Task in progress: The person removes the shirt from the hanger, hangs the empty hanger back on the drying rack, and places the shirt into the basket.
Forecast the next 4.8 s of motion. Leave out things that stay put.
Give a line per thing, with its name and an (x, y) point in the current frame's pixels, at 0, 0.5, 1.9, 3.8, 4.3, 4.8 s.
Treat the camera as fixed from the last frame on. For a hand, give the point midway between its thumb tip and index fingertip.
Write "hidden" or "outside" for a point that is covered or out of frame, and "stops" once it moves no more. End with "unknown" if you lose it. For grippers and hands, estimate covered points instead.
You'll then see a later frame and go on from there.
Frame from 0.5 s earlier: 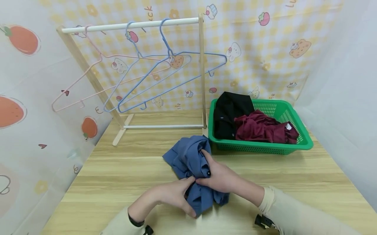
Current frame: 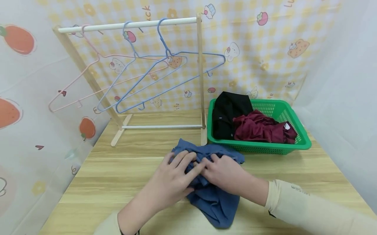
blue shirt: (209, 180) (203, 179) (201, 184) (253, 120) (252, 121) hidden
left hand: (198, 181) (191, 185) (193, 185) (247, 118) (251, 126) unknown
right hand: (198, 170) (194, 207) (210, 190) (262, 121) (258, 120) unknown

